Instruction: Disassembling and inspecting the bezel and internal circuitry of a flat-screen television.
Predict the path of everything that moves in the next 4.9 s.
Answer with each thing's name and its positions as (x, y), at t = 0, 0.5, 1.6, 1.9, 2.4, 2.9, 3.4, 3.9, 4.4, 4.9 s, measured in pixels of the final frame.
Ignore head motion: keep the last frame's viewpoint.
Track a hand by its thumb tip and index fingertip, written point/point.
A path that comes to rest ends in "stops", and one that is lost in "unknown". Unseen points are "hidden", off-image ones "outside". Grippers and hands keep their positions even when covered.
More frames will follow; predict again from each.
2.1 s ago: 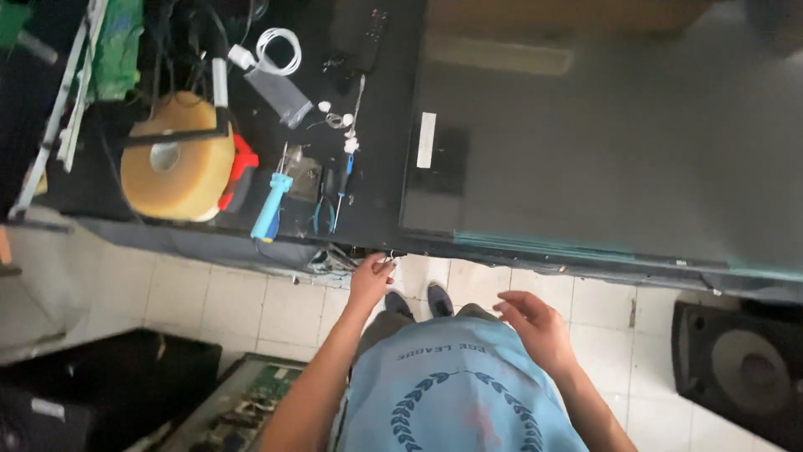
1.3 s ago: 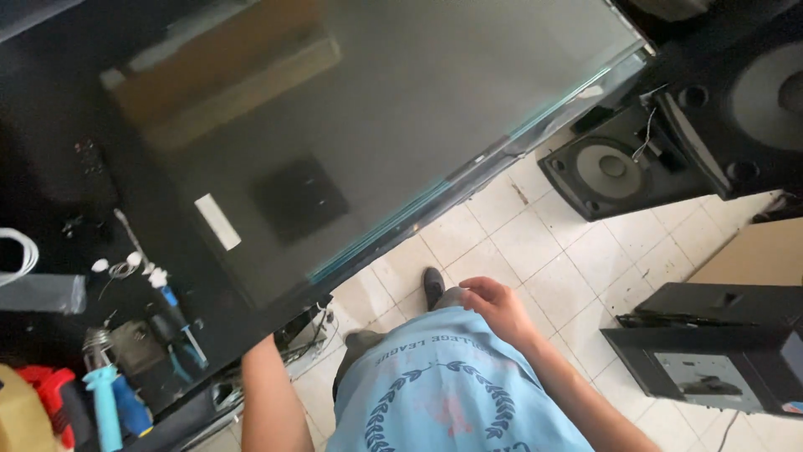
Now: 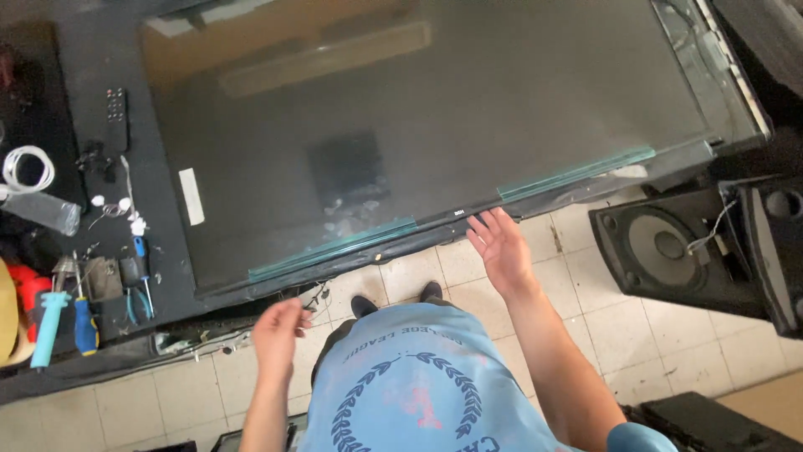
flat-screen television panel: (420, 107) (420, 107) (426, 104) (430, 101) (448, 55) (438, 27) (435, 32) (441, 26) (426, 44) (415, 55)
long green circuit strip with ribbon cable: hidden hidden hidden hidden hidden (633, 48) (631, 39) (628, 43) (599, 45) (585, 48)
left hand: (298, 305)/(303, 302) (223, 306)/(226, 306) (211, 269)/(246, 274) (192, 266)/(231, 268) (82, 256)/(164, 210) (106, 231)/(139, 200) (255, 215)/(244, 201) (412, 121)/(414, 114) (400, 131)/(409, 134) (398, 130)/(410, 128)
right hand: (500, 213)/(494, 209) (520, 211)/(505, 207) (508, 194)/(488, 191) (504, 205)/(498, 190) (512, 172)/(515, 119) (500, 148)/(522, 77) (518, 143)/(522, 74) (505, 131)/(519, 75) (422, 112)/(415, 112) (409, 111)/(410, 109)

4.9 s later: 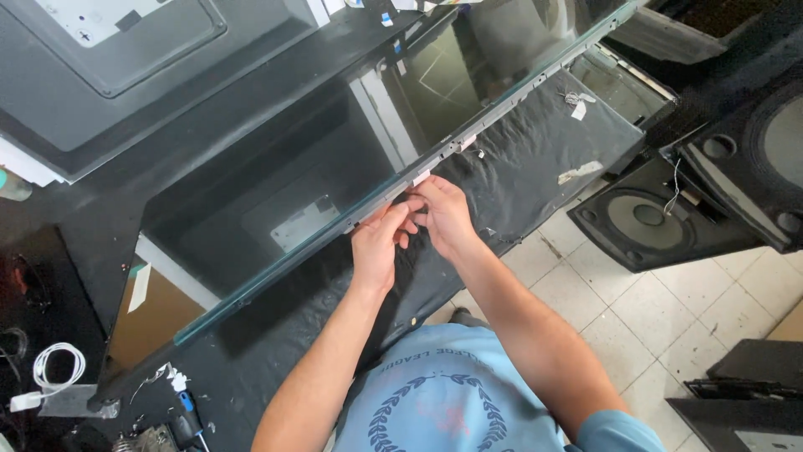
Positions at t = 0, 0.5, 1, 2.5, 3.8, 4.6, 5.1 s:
flat-screen television panel: (383, 144) (401, 131) (404, 135) (405, 131) (408, 147) (412, 144) (414, 140)
long green circuit strip with ribbon cable: (355, 229) (358, 229) (360, 231) hidden hidden (375, 256) hidden
left hand: (404, 205)/(413, 200) (406, 204)/(417, 198) (407, 205)/(415, 198) (405, 208)/(416, 202) (417, 235)/(432, 249) (416, 232)/(432, 244) (420, 229)/(433, 237)
right hand: (405, 188)/(405, 186) (460, 160)/(457, 159) (452, 156)/(451, 156) (459, 169)/(484, 163) (444, 217)/(453, 208) (443, 204)/(459, 203) (449, 208)/(455, 205)

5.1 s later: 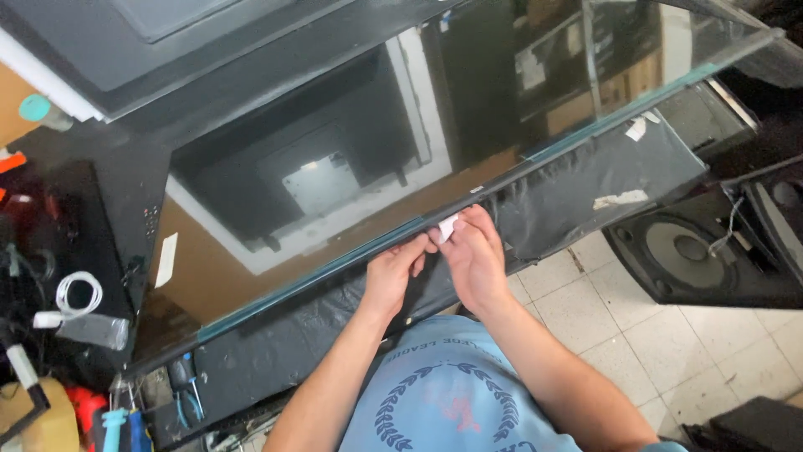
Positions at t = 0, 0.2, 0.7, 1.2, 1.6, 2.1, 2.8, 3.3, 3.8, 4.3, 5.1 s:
flat-screen television panel: (433, 141) (432, 139) (425, 135) (417, 134) (417, 136) (419, 148) (431, 136) (423, 141) (425, 132) (408, 166) (422, 148)
long green circuit strip with ribbon cable: hidden hidden hidden hidden hidden hidden (594, 159) (605, 173) (594, 191) (583, 211) (581, 216)
long green circuit strip with ribbon cable: hidden hidden hidden (332, 266) (346, 267) (339, 282) (347, 277) hidden hidden hidden hidden
left hand: (423, 234)/(436, 245) (422, 234)/(433, 240) (428, 227)/(438, 224) (418, 225)/(430, 224) (425, 228)/(439, 231) (424, 233)/(436, 230) (416, 238)/(427, 238) (423, 255)/(427, 266) (430, 264)/(435, 270) (432, 290)/(432, 284) (422, 306)/(414, 305)
right hand: (455, 222)/(461, 220) (455, 255)/(489, 230) (317, 287)/(329, 285) (286, 291)/(308, 275) (301, 301)/(313, 291) (601, 166)/(580, 164) (624, 141)/(575, 144) (576, 178)/(528, 179) (663, 151)/(634, 157) (634, 174)/(616, 185) (627, 178)/(612, 196)

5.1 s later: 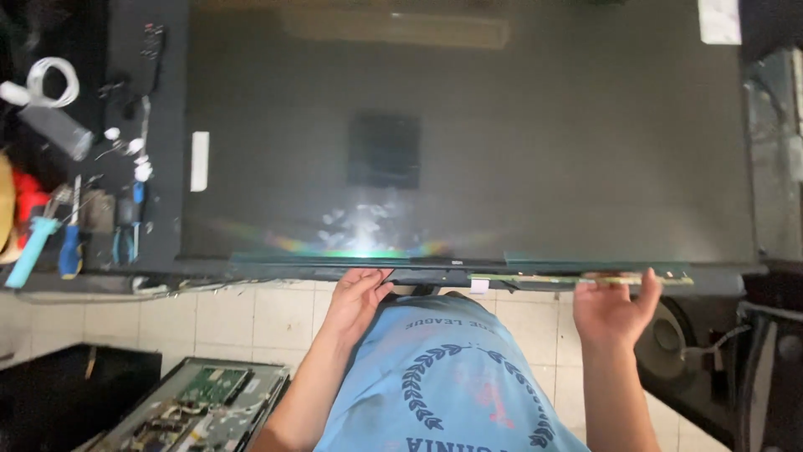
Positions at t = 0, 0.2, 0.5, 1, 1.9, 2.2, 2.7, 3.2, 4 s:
flat-screen television panel: (464, 119) (463, 125) (452, 130) (445, 148) (442, 147) (440, 148) (458, 150) (458, 147) (464, 146)
left hand: (380, 275)/(371, 271) (377, 278)/(365, 280) (337, 287)/(336, 272) (298, 270)/(313, 270) (293, 272)/(320, 265) (308, 255)/(316, 263) (324, 264)/(322, 264) (325, 264)/(332, 271) (324, 264)/(334, 261)
right hand: (649, 272)/(622, 278) (636, 277)/(616, 276) (630, 283)/(616, 283) (633, 286)/(620, 286) (631, 287)/(617, 286) (626, 282)/(616, 285) (625, 283)/(620, 294) (643, 293)/(621, 290) (648, 299)/(615, 278)

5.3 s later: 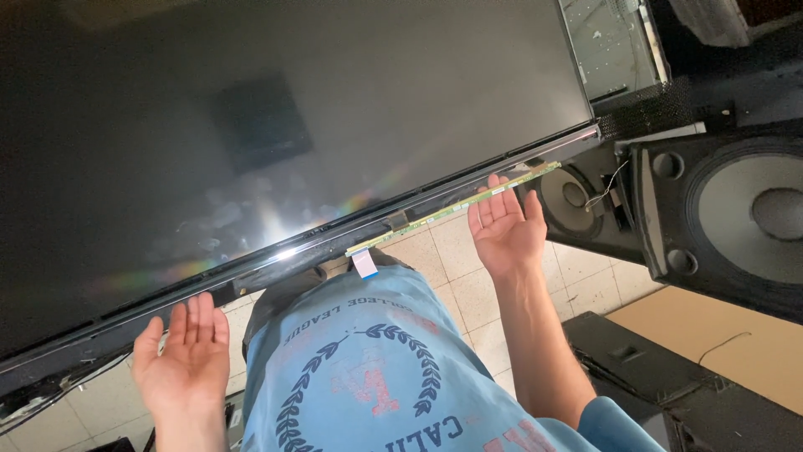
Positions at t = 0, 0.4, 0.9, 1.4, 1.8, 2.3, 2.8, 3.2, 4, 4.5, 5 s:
flat-screen television panel: (266, 107) (267, 105) (267, 107) (266, 108) (265, 107) (264, 106) (263, 105) (260, 105) (256, 105) (255, 118) (257, 129)
left hand: (159, 322)/(179, 303) (157, 323)/(177, 305) (157, 323)/(180, 305) (157, 324)/(179, 305) (158, 325)/(178, 306) (159, 328)/(177, 311) (161, 328)/(179, 310) (158, 329)/(175, 313) (157, 328)/(176, 313) (171, 322)/(190, 306) (181, 316)/(198, 302)
right hand: (532, 193)/(501, 178) (539, 194)/(504, 178) (541, 194)/(505, 176) (563, 187)/(531, 174) (566, 190)/(532, 171) (558, 176)/(527, 172) (594, 163)/(559, 148) (610, 159)/(557, 143) (622, 148)/(558, 148) (609, 155)/(566, 150) (612, 158)/(571, 150)

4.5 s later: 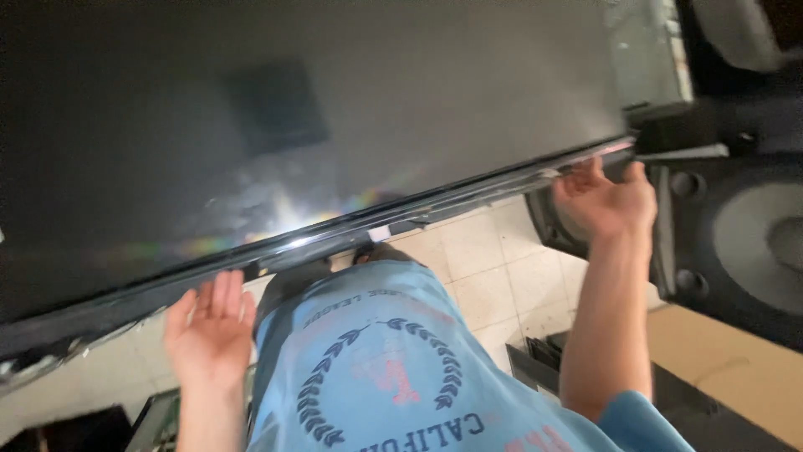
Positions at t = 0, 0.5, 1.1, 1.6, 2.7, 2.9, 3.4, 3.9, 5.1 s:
long green circuit strip with ribbon cable: (477, 203) (477, 203) (495, 198) (491, 197) (487, 201) (484, 202) (483, 205) (482, 208) (496, 201)
left hand: (194, 295)/(210, 281) (205, 290)/(220, 278) (314, 253)/(326, 240) (299, 248)/(318, 242) (308, 247)/(319, 243) (330, 246)/(339, 239) (343, 238)/(362, 229) (345, 237)/(365, 233) (299, 252)/(315, 245)

